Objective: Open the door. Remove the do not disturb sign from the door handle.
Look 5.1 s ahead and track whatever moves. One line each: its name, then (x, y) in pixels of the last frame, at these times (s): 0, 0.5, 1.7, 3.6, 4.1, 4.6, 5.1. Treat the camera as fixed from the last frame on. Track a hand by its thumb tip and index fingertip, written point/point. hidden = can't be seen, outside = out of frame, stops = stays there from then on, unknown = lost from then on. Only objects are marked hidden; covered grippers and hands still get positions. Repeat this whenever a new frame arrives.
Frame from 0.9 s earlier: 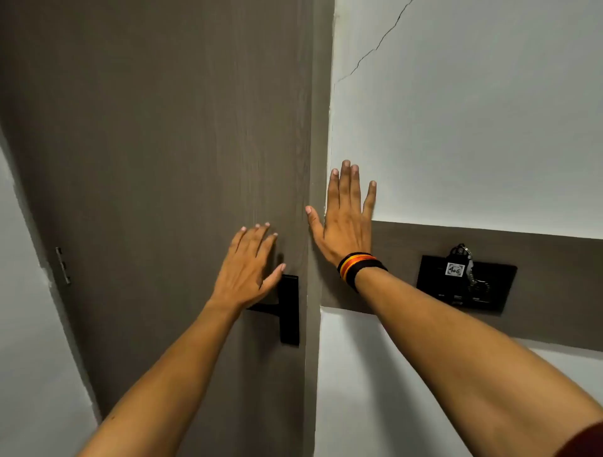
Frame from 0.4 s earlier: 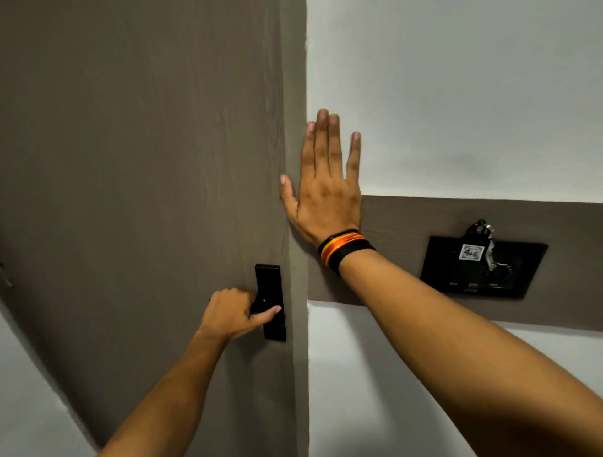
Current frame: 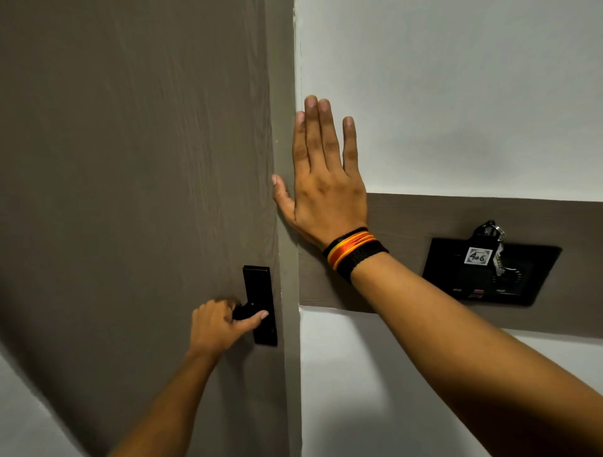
brown wooden door with black lever handle: (151, 231) (156, 241) (42, 319) outside outside (20, 352) (108, 295)
white do not disturb sign: hidden hidden hidden outside outside (242, 405) (331, 452)
left hand: (264, 309)/(226, 327) (262, 309)/(237, 339) outside outside outside outside (225, 368)/(182, 402)
right hand: (280, 167)/(310, 108) (278, 167)/(309, 109) (248, 275)/(260, 233) outside (75, 401)/(76, 391) (235, 361)/(240, 357) (313, 357)/(325, 365)

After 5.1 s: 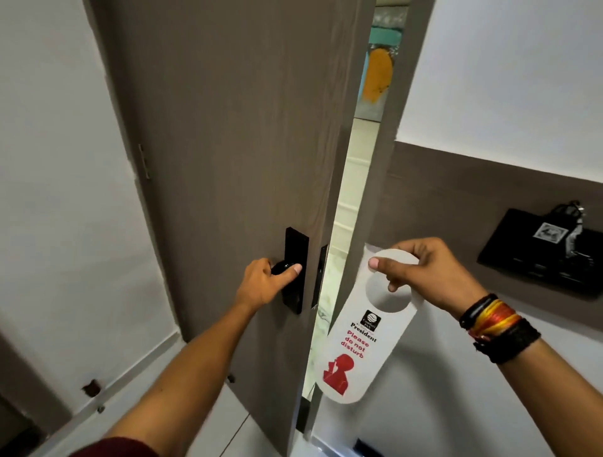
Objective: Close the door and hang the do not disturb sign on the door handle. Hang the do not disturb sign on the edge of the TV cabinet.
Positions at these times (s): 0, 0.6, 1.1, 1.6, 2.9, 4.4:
brown wooden door with black lever handle: (240, 188) (255, 177) (257, 175) (258, 179) (240, 179) hidden
white do not disturb sign: (367, 325) (390, 307) (387, 297) (366, 284) (360, 301) outside
left hand: (298, 268)/(267, 277) (330, 236)/(308, 258) (335, 233)/(311, 251) (338, 241)/(305, 242) (330, 310)/(336, 317) outside
right hand: (372, 262)/(379, 272) (391, 260)/(397, 273) (390, 254)/(393, 263) (367, 245)/(368, 250) (389, 304)/(386, 297) outside

